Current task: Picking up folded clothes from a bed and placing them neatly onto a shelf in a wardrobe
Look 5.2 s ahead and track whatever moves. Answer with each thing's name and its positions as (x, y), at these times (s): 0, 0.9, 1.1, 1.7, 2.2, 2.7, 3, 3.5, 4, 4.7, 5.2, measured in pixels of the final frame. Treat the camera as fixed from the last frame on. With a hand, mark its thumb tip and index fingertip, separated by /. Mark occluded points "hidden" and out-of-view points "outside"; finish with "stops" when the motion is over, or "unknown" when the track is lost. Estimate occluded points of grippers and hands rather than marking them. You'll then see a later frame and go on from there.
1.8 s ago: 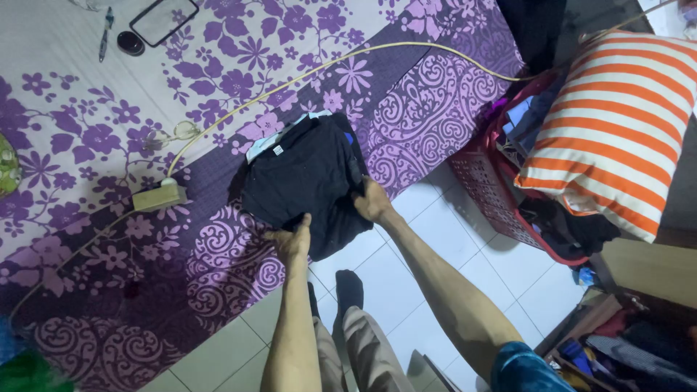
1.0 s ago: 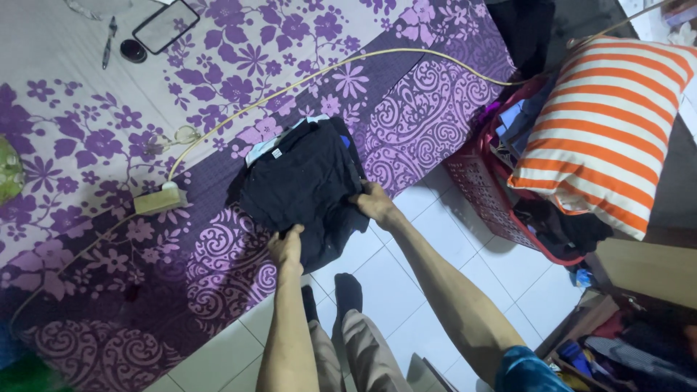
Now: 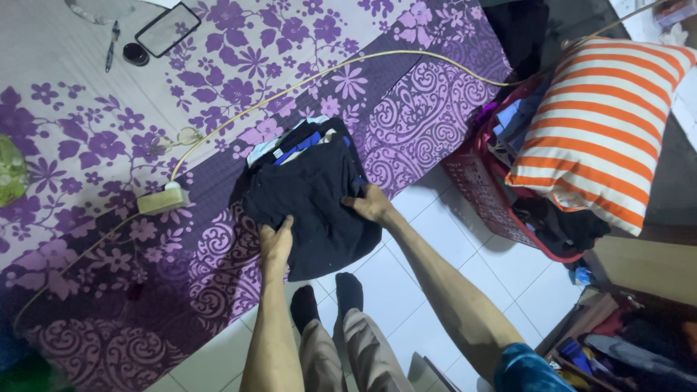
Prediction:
folded black shirt: (314, 207) (320, 206) (330, 206) (386, 216) (471, 240) (594, 254) outside outside outside outside outside
left hand: (287, 215)/(277, 224) (292, 213)/(279, 203) (298, 213)/(287, 200) (345, 215)/(328, 187) (420, 228)/(395, 188) (547, 237)/(502, 170) (692, 239)/(633, 152) outside outside outside outside
right hand: (343, 200)/(352, 195) (365, 203)/(367, 169) (377, 205)/(383, 168) (448, 218)/(465, 170) (554, 261)/(598, 197) (690, 289)/outside outside outside outside outside outside

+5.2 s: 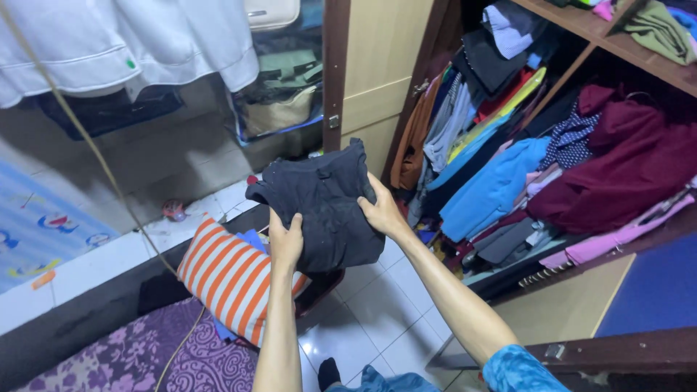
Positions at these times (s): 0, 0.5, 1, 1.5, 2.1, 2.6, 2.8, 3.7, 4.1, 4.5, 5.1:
folded black shirt: (323, 209) (344, 188) (381, 160) (427, 126) (469, 85) (486, 36) (491, 21) outside outside outside outside
left hand: (299, 215)/(276, 193) (323, 187)/(302, 162) (365, 156)/(348, 133) (404, 119)/(395, 96) (447, 78)/(444, 53) (462, 33)/(461, 6) (466, 17)/outside outside outside outside outside
right hand: (357, 198)/(358, 167) (382, 184)/(389, 156) (417, 161)/(427, 135) (448, 137)/(466, 109) (494, 103)/(514, 76) (511, 56)/(538, 25) (517, 42)/(545, 7) outside outside outside outside

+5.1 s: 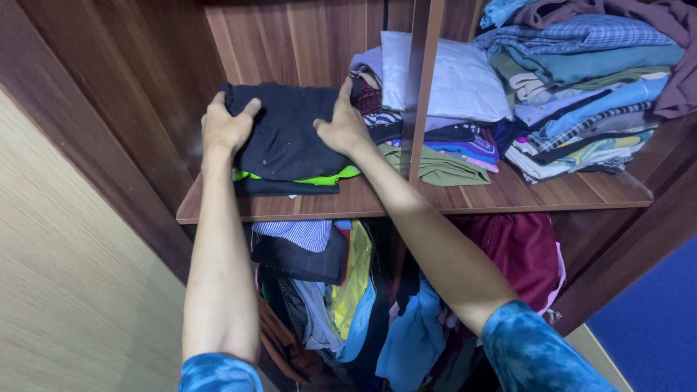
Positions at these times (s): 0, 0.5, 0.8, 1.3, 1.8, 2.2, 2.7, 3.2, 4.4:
folded black shirt: (288, 131) (282, 134) (281, 136) (284, 137) (284, 140) (286, 145) stops
left hand: (255, 102)/(231, 92) (240, 138)/(204, 103) (266, 134)/(252, 124) (267, 144)/(251, 136) (259, 164)/(251, 152) (268, 190)/(248, 170) (280, 252)/(250, 228) (295, 314)/(259, 291) outside
right hand: (316, 124)/(349, 79) (318, 134)/(326, 93) (304, 140)/(311, 113) (303, 152)/(322, 140) (310, 167)/(325, 154) (321, 192)/(329, 162) (342, 238)/(345, 207) (346, 306)/(344, 273) outside/(333, 380)

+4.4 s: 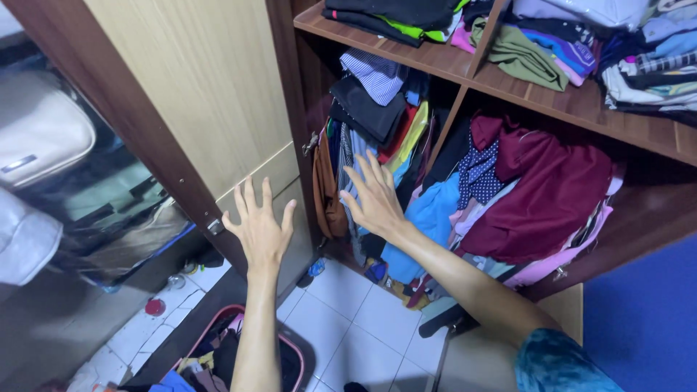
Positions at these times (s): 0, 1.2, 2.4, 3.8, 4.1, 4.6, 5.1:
left hand: (294, 201)/(268, 182) (231, 361)/(194, 341) outside outside outside outside outside
right hand: (342, 192)/(344, 169) (284, 329)/(286, 295) outside outside outside outside outside

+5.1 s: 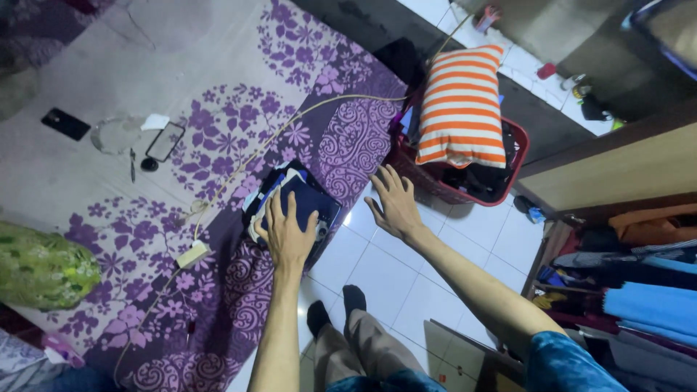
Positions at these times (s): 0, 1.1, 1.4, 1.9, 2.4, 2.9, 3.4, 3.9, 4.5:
folded navy T-shirt with camera print: (303, 212) (303, 212) (303, 212) (303, 212) (303, 212) (291, 211) (294, 214) (304, 227) (303, 223)
left hand: (316, 213)/(293, 195) (294, 228)/(272, 218) (297, 232)/(275, 222) (297, 235)/(275, 226) (301, 238)/(277, 224) (298, 238)/(268, 239) (299, 235)/(276, 252) (302, 240)/(290, 243) (297, 238)/(289, 236)
right hand: (364, 199)/(370, 176) (328, 208)/(327, 189) (321, 209)/(320, 191) (320, 218)/(315, 195) (326, 220)/(320, 191) (320, 208)/(323, 208) (318, 206)/(315, 204) (320, 218)/(324, 213) (325, 215)/(327, 219)

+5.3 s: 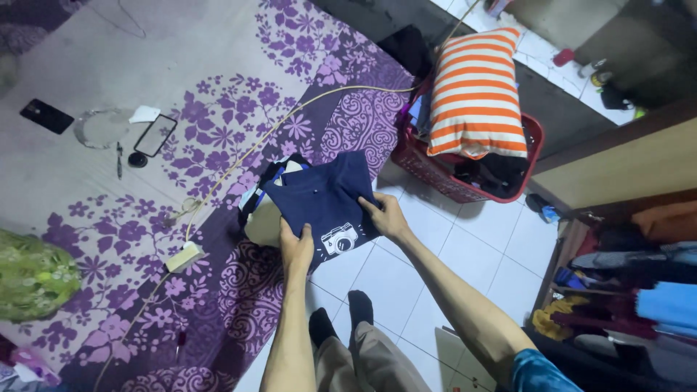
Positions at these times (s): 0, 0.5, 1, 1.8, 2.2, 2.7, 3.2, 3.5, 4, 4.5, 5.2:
folded navy T-shirt with camera print: (323, 206) (339, 192) (382, 193) (535, 168) (604, 173) (690, 184) outside outside outside outside outside
left hand: (308, 221)/(284, 212) (315, 208)/(290, 192) (345, 198)/(317, 180) (490, 160)/(458, 132) (549, 162)/(540, 143) (634, 163)/(628, 146) (696, 142)/(696, 127) outside outside outside outside
right hand: (356, 200)/(355, 205) (384, 188)/(379, 192) (435, 187)/(427, 195) (587, 169)/(573, 183) (659, 181)/(638, 187) outside outside outside outside outside outside

